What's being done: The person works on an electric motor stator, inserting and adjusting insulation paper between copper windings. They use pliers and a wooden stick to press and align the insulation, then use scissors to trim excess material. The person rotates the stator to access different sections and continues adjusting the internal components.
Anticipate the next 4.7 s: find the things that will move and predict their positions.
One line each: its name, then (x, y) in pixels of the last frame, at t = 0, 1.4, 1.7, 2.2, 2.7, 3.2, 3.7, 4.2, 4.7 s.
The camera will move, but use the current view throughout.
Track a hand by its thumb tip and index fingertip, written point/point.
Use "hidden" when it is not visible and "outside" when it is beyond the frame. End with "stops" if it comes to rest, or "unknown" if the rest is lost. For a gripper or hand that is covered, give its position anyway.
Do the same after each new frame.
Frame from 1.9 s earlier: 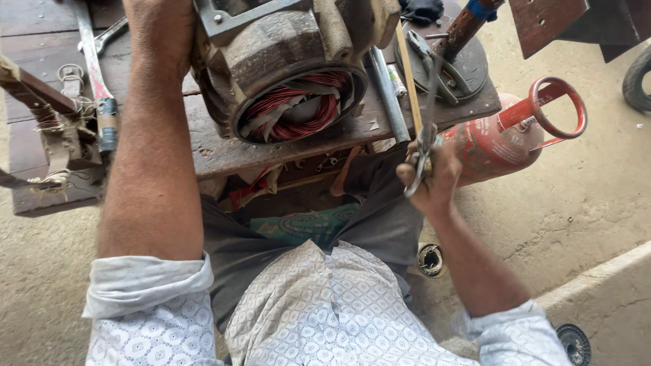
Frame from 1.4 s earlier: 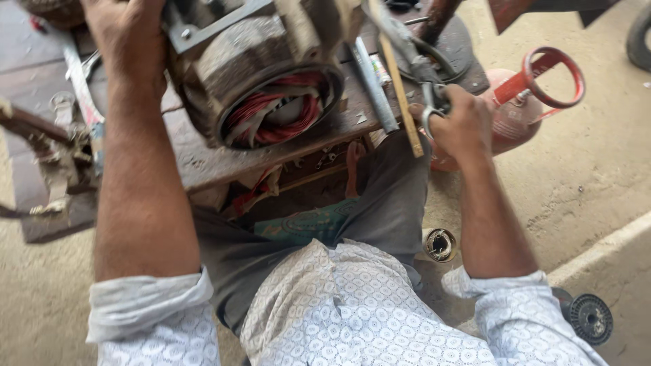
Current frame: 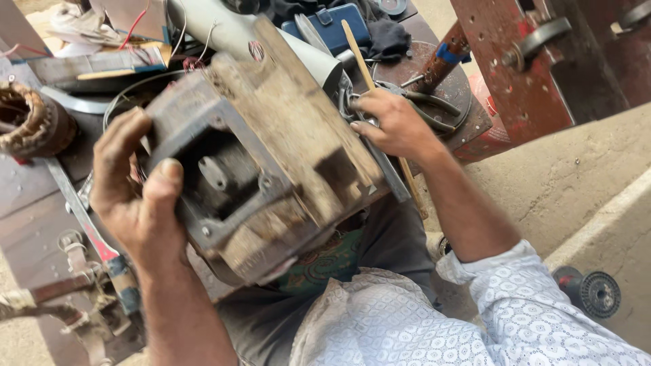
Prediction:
electric motor stator with copper windings: (259, 163) (234, 150) (280, 177) (290, 181) (296, 163) stops
large metal scissors: (341, 86) (349, 106) stops
long wooden stick: (382, 117) (382, 215) (381, 253) (440, 178) (416, 190) (406, 204) (455, 151) (436, 153) (395, 199)
left hand: (170, 171)/(140, 125) (134, 148)/(108, 122) (249, 179)/(205, 142) (305, 222)/(281, 169) (301, 217)/(268, 168) (311, 221)/(271, 169) (309, 225)/(274, 174) (306, 225)/(273, 177) (299, 219)/(269, 172)
right hand: (354, 121)/(357, 110) (377, 222)/(374, 197) (360, 219)/(348, 197) (395, 168)/(381, 149) (374, 172)/(365, 158) (375, 187)/(365, 166) (387, 159)/(376, 151) (371, 161)/(369, 156) (363, 181)/(355, 177)

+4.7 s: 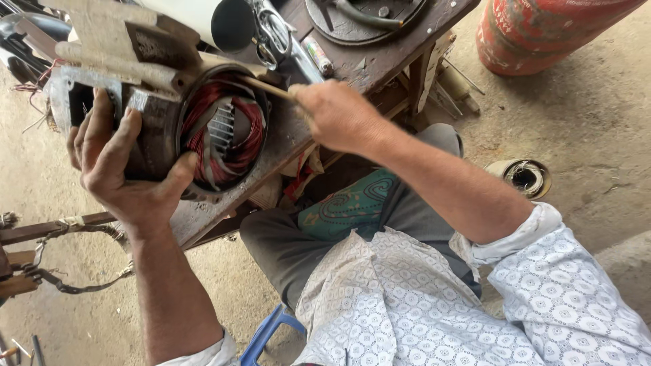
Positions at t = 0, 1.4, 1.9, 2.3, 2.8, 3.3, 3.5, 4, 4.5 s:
electric motor stator with copper windings: (163, 102) (149, 116) (148, 120) (153, 121) (156, 124) (156, 110) (158, 120) (163, 129) (166, 142)
long wooden stick: (351, 120) (339, 147) (361, 132) (383, 137) (306, 59) (367, 82) (368, 129) (320, 135) (313, 185)
left hand: (193, 153)/(138, 115) (183, 159)/(140, 121) (189, 154)/(143, 119) (191, 154)/(141, 115) (189, 156)/(140, 117) (190, 159)/(139, 118) (187, 165)/(138, 122) (171, 148)/(135, 111) (168, 159)/(132, 119)
right hand: (301, 107)/(299, 103) (301, 137)/(288, 109) (271, 114)/(250, 95) (290, 117)/(271, 94) (274, 64)/(247, 54) (292, 82)/(276, 67) (311, 107)/(303, 92) (290, 120)/(285, 100) (300, 188)/(299, 174)

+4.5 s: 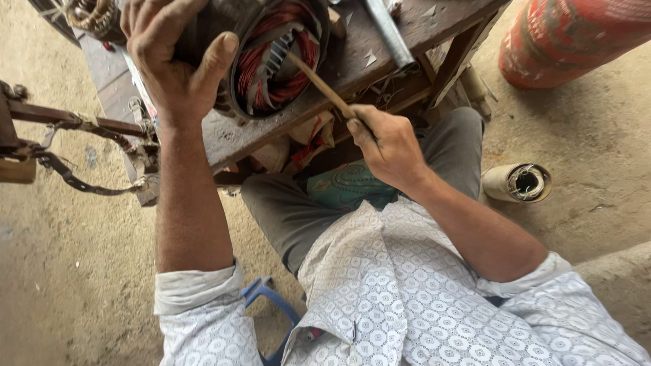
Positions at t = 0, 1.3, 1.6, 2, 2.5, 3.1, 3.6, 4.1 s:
electric motor stator with copper windings: (239, 28) (242, 25) (238, 18) (237, 10) (243, 1) outside outside outside
long wooden stick: (361, 124) (463, 89) (479, 69) (467, 92) (397, 97) (405, 81) (441, 57) (451, 26)
left hand: (236, 49)/outside (236, 46)/outside (235, 41)/outside (234, 44)/outside (226, 41)/outside (229, 43)/(193, 5) (232, 49)/(196, 7) (237, 47)/(200, 6)
right hand: (348, 123)/(347, 111) (375, 73)/(374, 73) (343, 72)/(348, 71) (339, 82)/(342, 84) (361, 79)/(363, 78) (370, 63)/(367, 55) (377, 33)/(371, 33) (373, 17)/(372, 14)

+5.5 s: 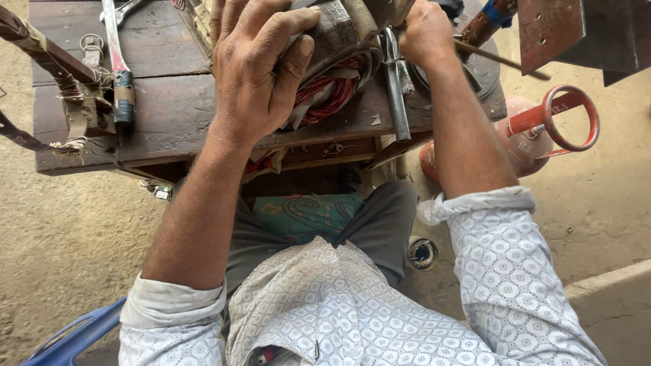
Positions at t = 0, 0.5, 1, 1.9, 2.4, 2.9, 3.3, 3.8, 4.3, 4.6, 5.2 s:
electric motor stator with copper windings: (300, 30) (291, 13) (292, 2) (296, 24) (293, 12) (292, 32) (286, 17) (292, 27) (347, 125) (325, 61) outside
long wooden stick: hidden (460, 60) (464, 50) (418, 48) stops
left hand: (309, 40)/(311, 19) (294, 31)/(293, 12) (277, 39)/(283, 30) outside outside (253, 116)/(208, 80) (263, 112)/(222, 67) (280, 128)/(236, 89) (316, 216)/(254, 177) (297, 147)/(235, 104) outside

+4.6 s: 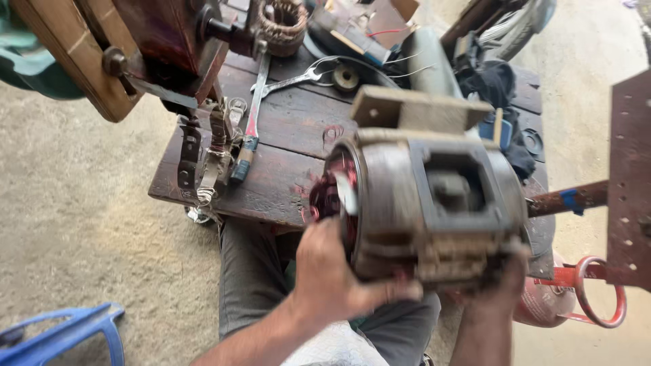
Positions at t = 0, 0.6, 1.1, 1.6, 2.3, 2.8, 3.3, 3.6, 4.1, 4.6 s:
electric motor stator with copper windings: (427, 198) (424, 117) (415, 148) (368, 142) (406, 154) (370, 136) (365, 124) (365, 143) (344, 137) (355, 129)
left hand: (413, 294)/(358, 223) (390, 74)/(368, 83) (345, 157)/(324, 118) (271, 113)/(279, 89) (362, 174)/(306, 121) (321, 78)/(294, 64) (324, 42)/(299, 43) (311, 68)/(295, 83) (315, 52)/(301, 66) (309, 19)/(290, 32)
right hand: (514, 247)/(495, 226) (525, 103)/(506, 95) (457, 219)/(468, 188) (355, 275)/(445, 213) (479, 202)/(477, 150) unknown

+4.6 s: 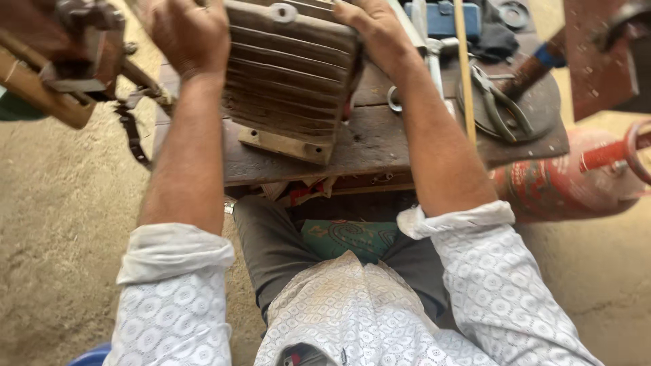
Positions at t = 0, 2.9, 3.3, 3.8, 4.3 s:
electric motor stator with copper windings: (290, 71) (296, 95) (288, 86) (292, 89) (294, 93)
left hand: outside/(201, 7) (209, 55)/(192, 37) (241, 138)/(223, 94) (233, 131)/(225, 96) (237, 132)/(226, 94)
right hand: (338, 10)/(329, 15) (318, 160)/(319, 149) (322, 155)/(312, 145) (365, 144)/(367, 144) (342, 133)/(342, 127)

